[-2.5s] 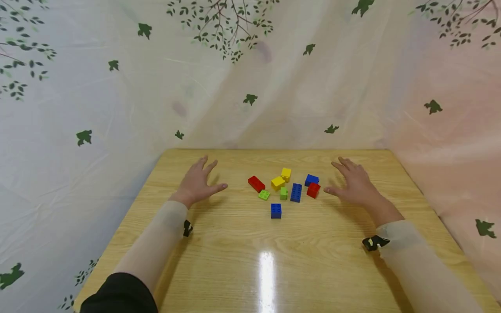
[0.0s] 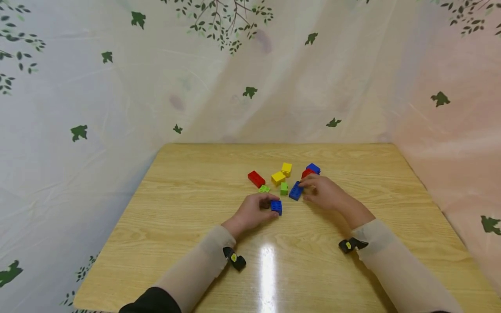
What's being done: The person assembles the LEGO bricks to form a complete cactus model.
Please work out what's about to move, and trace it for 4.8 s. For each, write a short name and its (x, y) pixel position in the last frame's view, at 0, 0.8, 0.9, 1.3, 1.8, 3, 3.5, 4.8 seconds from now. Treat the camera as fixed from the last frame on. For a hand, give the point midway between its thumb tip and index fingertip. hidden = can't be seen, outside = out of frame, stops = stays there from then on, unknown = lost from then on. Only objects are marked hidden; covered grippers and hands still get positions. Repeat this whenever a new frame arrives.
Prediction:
small blue square brick: (276, 207) (277, 211) (277, 211) (277, 213) (278, 214) (278, 214) (278, 214) (278, 218)
long blue brick: (297, 190) (300, 202) (300, 202) (300, 203) (301, 201) (295, 204) (291, 205) (283, 209)
right hand: (302, 192) (303, 204) (303, 204) (300, 204) (299, 203) (292, 205) (288, 207) (279, 211)

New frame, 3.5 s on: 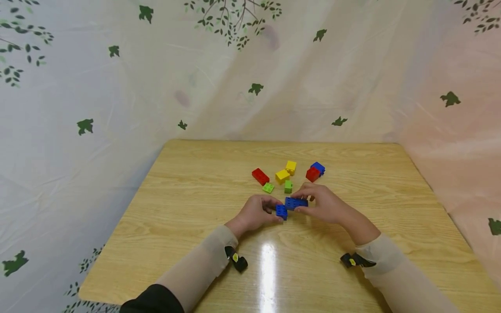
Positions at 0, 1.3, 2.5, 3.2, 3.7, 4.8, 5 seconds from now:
right hand: (293, 205) (284, 209) (284, 209) (289, 199) (295, 187) (287, 185) (287, 186)

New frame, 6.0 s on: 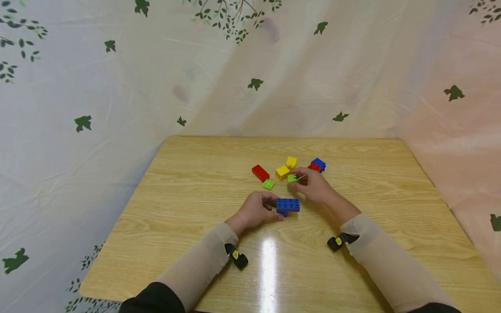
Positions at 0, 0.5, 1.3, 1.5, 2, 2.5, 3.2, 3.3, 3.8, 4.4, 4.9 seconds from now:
lime green square brick: (292, 179) (293, 178) (290, 184) (289, 185) (287, 194) (283, 200) stops
left hand: (283, 210) (283, 210) (283, 210) (283, 210) (284, 210) (284, 210) (284, 210) (284, 210) (284, 211) (282, 212) (262, 178)
right hand: (291, 179) (292, 178) (290, 184) (289, 185) (286, 194) (283, 200) (281, 202) (281, 202) (281, 204) stops

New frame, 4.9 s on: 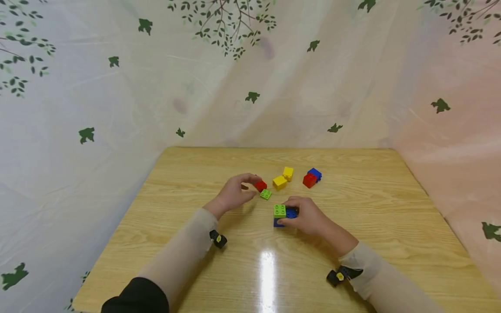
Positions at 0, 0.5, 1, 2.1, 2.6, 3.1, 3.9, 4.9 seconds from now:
long red brick: (260, 185) (259, 184) (258, 184) (256, 182) (256, 184) (261, 192) (270, 203) (275, 207)
left hand: (260, 187) (260, 183) (261, 187) (262, 183) (263, 184) (268, 193) (279, 204) (282, 209)

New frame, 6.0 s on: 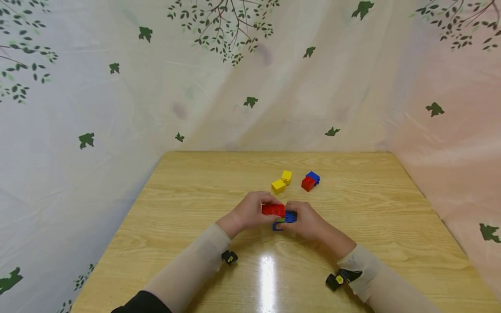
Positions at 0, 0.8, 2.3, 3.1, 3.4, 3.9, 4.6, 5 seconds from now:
small blue square brick: (277, 227) (277, 227) (290, 223) stops
long blue brick: (288, 217) (288, 217) (301, 215) stops
lime green square brick: (280, 219) (280, 219) (292, 215) stops
long red brick: (273, 210) (273, 210) (287, 207) stops
left hand: (281, 212) (281, 213) (271, 183) (279, 180) (281, 183) (283, 187) (280, 185) (279, 184)
right hand: (278, 221) (277, 221) (292, 219) stops

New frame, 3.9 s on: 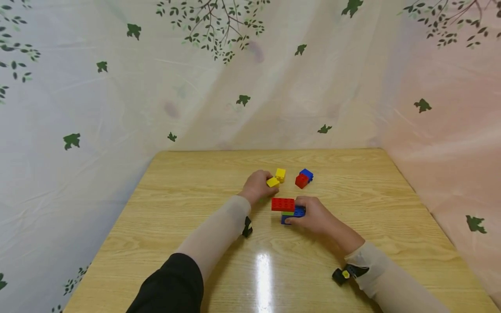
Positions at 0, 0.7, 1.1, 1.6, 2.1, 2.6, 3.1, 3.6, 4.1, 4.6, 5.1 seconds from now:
yellow square brick: (272, 182) (270, 181) (269, 180) (267, 177) (265, 175) (265, 178) (268, 181) (269, 189) (271, 194) stops
left hand: (277, 185) (274, 183) (273, 182) (271, 178) (269, 176) (270, 180) (272, 183) (275, 192) (277, 197) (276, 199) (277, 201)

